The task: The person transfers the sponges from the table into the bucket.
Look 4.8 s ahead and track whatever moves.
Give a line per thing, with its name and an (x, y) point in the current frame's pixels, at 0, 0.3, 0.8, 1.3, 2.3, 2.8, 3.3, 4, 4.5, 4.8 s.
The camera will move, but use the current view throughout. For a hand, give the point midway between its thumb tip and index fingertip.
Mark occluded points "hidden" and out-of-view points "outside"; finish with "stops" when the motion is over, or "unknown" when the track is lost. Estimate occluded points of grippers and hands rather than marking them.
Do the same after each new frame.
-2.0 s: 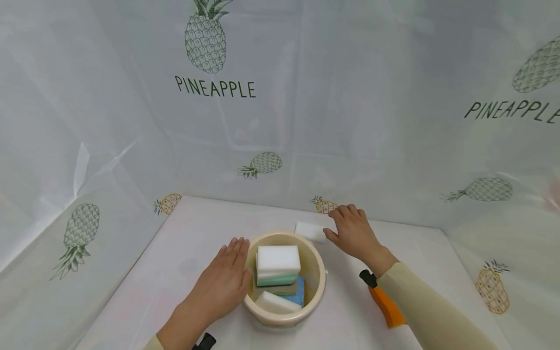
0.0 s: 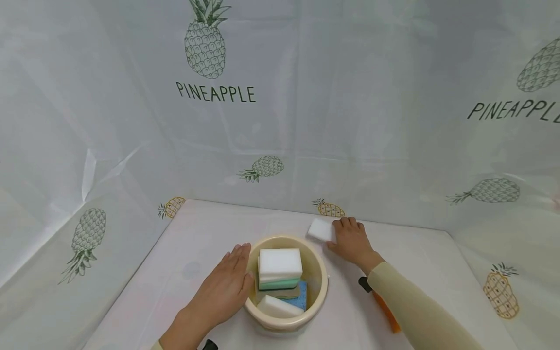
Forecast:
white rectangular sponge: (323, 230) (328, 230) (328, 228) (319, 228) (287, 271) (283, 279) (285, 288) (282, 299) stops
right hand: (334, 237) (339, 237) (339, 232) (330, 232) (296, 275) (293, 286) (294, 293) (295, 295) (301, 283) (314, 271)

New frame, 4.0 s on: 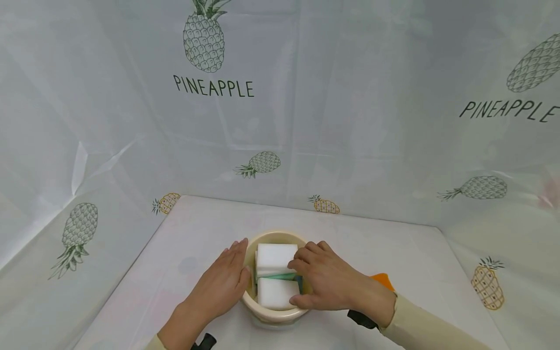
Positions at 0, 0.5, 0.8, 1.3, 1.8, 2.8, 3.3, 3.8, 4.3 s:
orange sponge: (384, 283) (384, 283) (384, 283) (384, 283) (384, 283) (389, 295) (382, 287) (374, 275) (364, 257)
right hand: (292, 288) (298, 277) (311, 265) (353, 261) (385, 278) (393, 306) (386, 294) (377, 279) (360, 262)

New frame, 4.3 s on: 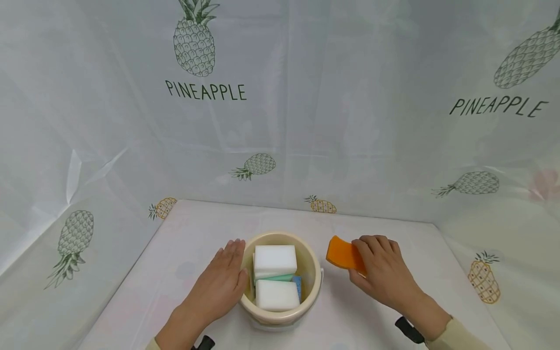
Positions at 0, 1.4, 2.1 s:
orange sponge: (348, 257) (270, 288) hidden
right hand: (356, 261) (272, 294) unknown

